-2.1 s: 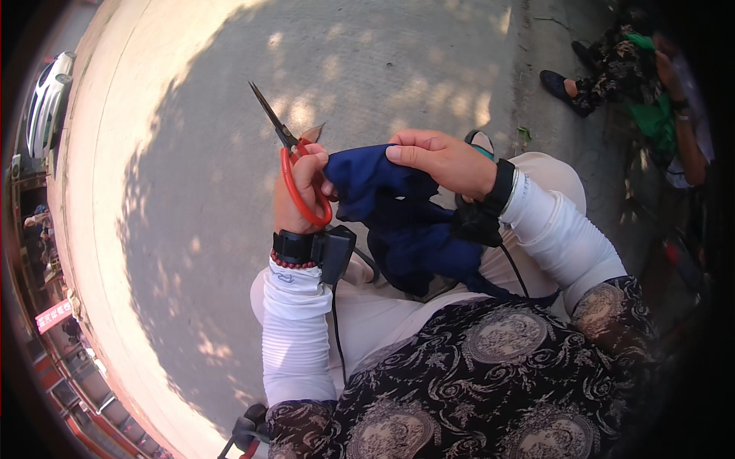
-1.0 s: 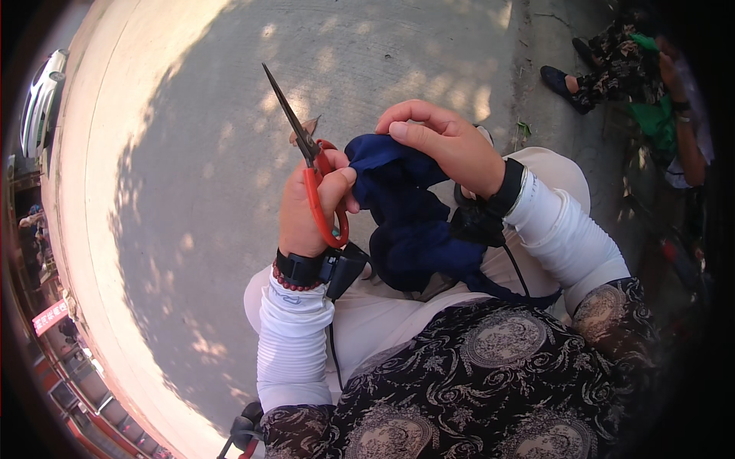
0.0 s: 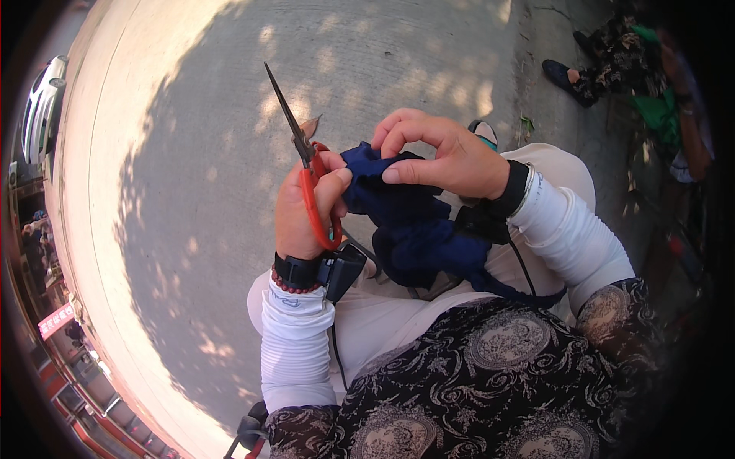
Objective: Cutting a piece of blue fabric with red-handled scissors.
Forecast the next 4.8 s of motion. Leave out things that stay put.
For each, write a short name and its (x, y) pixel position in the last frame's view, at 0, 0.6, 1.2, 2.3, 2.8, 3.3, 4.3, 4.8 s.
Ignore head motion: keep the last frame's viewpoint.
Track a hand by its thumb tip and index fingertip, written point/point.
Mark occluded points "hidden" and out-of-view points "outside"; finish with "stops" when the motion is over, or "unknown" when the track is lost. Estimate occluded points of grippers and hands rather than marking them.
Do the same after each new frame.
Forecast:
red-handled scissors: (305, 153) (307, 161) (353, 196) (359, 196) (361, 193) (363, 192) (369, 188) (371, 188)
dark blue fabric: (408, 215) (401, 222) (416, 196) (420, 191) (423, 188) stops
left hand: (343, 173)/(342, 170) (344, 178)/(344, 177) (349, 227)/(355, 204) (362, 221)/(349, 203) (365, 219)/(351, 201) (362, 219)/(359, 198) (367, 220)/(380, 199) (368, 220)/(384, 200)
right hand: (390, 177)/(388, 162) (380, 174)/(372, 173) (395, 132)/(385, 130) (405, 124)/(395, 120) stops

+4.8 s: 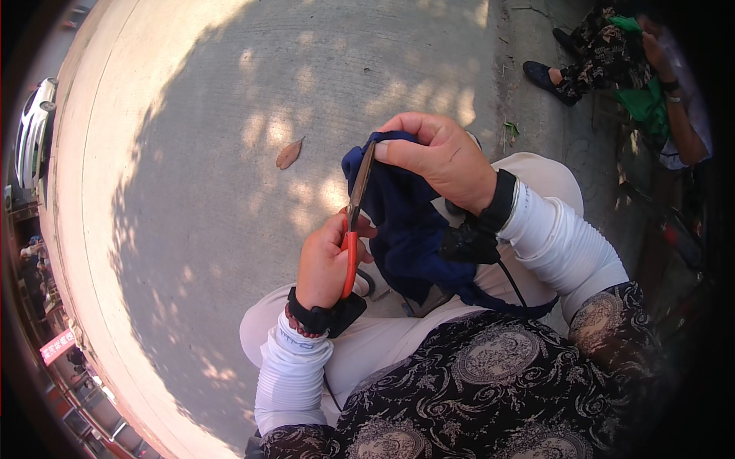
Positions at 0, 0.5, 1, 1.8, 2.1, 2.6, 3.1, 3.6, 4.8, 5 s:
left hand: (352, 247)/(367, 226) (343, 235)/(346, 214) (340, 235)/(343, 211) (339, 241)/(341, 214) (340, 241)/(344, 219) (343, 240)/(344, 221) (344, 242)/(347, 221) (344, 243)/(349, 219) (355, 244)/(360, 224) (350, 243)/(355, 222)
right hand: (382, 149)/(372, 146) (383, 148)/(372, 148) (391, 136)/(377, 146) (385, 148)/(374, 145) (385, 151)/(373, 147) (387, 151)/(375, 148) (387, 153)/(375, 150) (384, 155)/(372, 152) (383, 161)/(374, 162) (386, 157)/(372, 159)

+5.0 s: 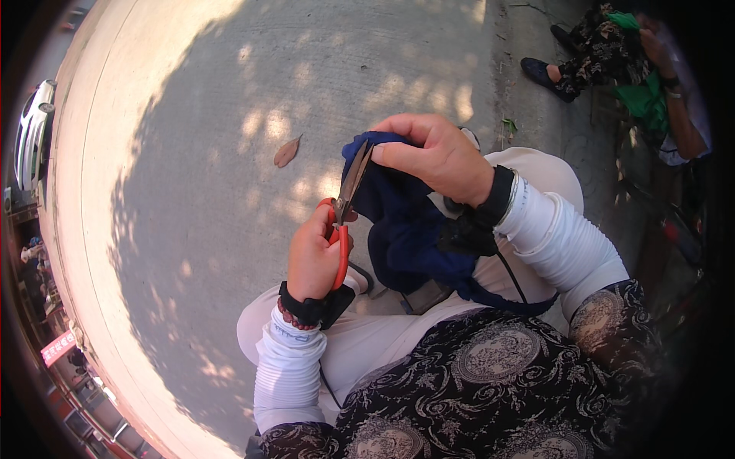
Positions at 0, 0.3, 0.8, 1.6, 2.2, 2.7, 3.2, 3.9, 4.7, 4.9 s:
left hand: (345, 238)/(350, 217) (343, 234)/(346, 217) (338, 241)/(345, 216) (348, 238)/(349, 223) (343, 244)/(349, 219) (341, 240)/(350, 216) (357, 245)/(373, 219) (349, 243)/(359, 220) (347, 232)/(355, 211) (346, 233)/(354, 206)
right hand: (378, 150)/(365, 153) (382, 130)/(367, 145) (384, 126)/(369, 141) (381, 155)/(365, 151) (379, 149)/(362, 142) (377, 147)/(360, 145) (375, 156)/(358, 152) (386, 133)/(369, 156) (388, 122)/(375, 145) (385, 124)/(373, 147)

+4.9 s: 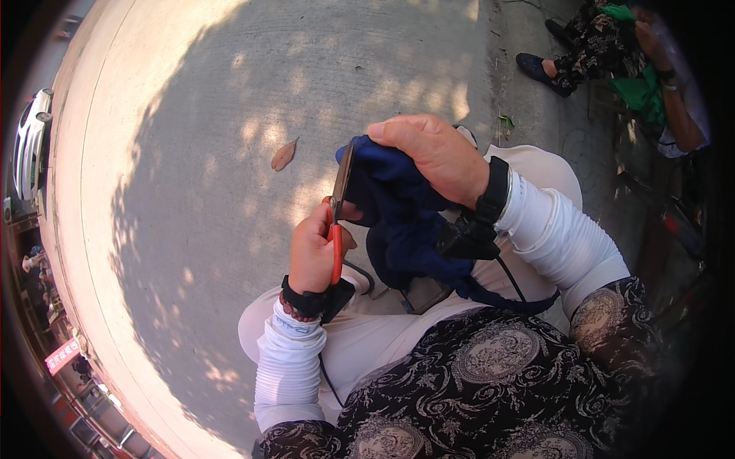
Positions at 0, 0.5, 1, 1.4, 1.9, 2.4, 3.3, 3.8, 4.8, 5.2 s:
left hand: (343, 236)/(351, 209) (337, 239)/(344, 213) (336, 243)/(345, 219) (339, 236)/(341, 223) (340, 243)/(343, 224) (334, 246)/(341, 219) (343, 234)/(346, 221) (336, 241)/(344, 214) (336, 241)/(343, 216) (345, 237)/(353, 214)
right hand: (378, 126)/(367, 150) (367, 157)/(359, 156) (367, 159)/(355, 151) (372, 151)/(353, 148) (373, 154)/(354, 149) (374, 154)/(356, 147) (370, 152)/(353, 148) (371, 149)/(359, 146) (367, 153)/(357, 150) (363, 161)/(353, 157)

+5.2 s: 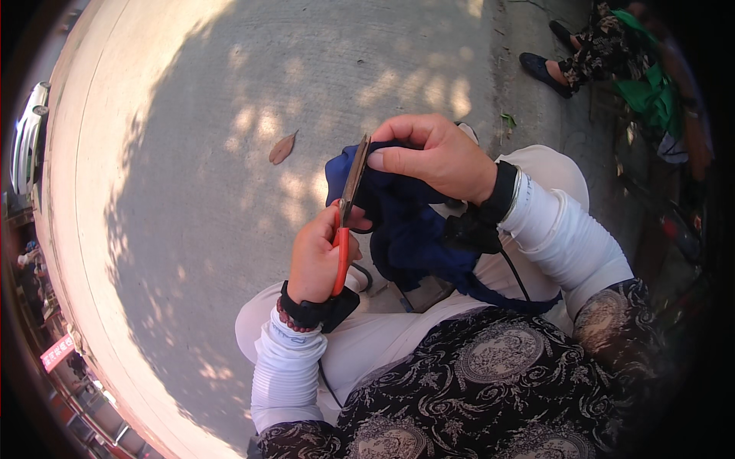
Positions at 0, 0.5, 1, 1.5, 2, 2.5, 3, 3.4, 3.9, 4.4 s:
red-handled scissors: (345, 209) (345, 207) (250, 191) (334, 209) (340, 210) (342, 210) (352, 210) (354, 207) (357, 204) (357, 201)
left hand: (352, 237)/(360, 214) (350, 242)/(362, 214) (292, 215)/(305, 186) (332, 242)/(339, 214) (336, 237)/(339, 216) (335, 239)/(341, 216) (358, 233)/(363, 216) (360, 243)/(379, 220) (370, 245)/(389, 231) (371, 241)/(389, 223)
right hand: (377, 159)/(365, 155) (376, 158)/(363, 155) (375, 176)/(368, 175) (381, 152)/(368, 143) (383, 153)/(366, 138) (384, 156)/(367, 143) (379, 167)/(364, 158) (376, 164)/(365, 158) stops

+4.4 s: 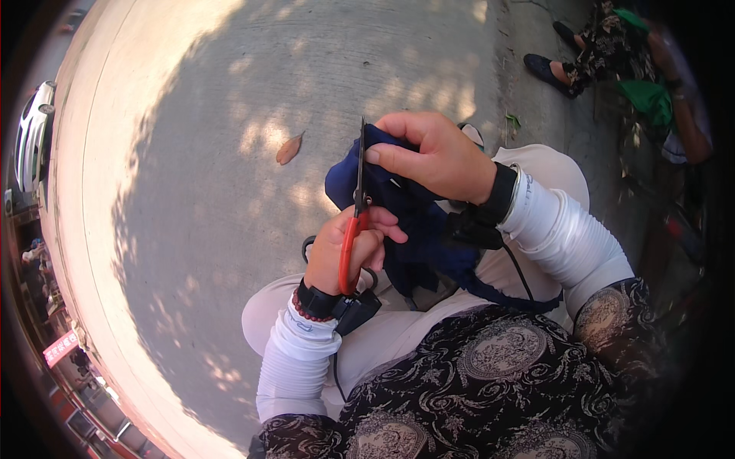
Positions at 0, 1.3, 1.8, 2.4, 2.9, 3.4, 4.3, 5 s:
red-handled scissors: (361, 200) (306, 185) (300, 186) (345, 213) (348, 209) stops
dark blue fabric: (405, 210) (396, 241) (399, 237) (403, 219) (403, 211) stops
left hand: (374, 238)/(392, 221) (339, 202)/(345, 200) (336, 202)/(340, 199) (340, 244)/(347, 218) (353, 232)/(347, 221) (346, 237)/(348, 218) (357, 238)/(355, 225) (356, 236)/(353, 223)
right hand: (375, 158)/(372, 157) (369, 206)/(366, 205) (370, 199)/(362, 197) (378, 158)/(368, 155) (384, 148)/(371, 142) stops

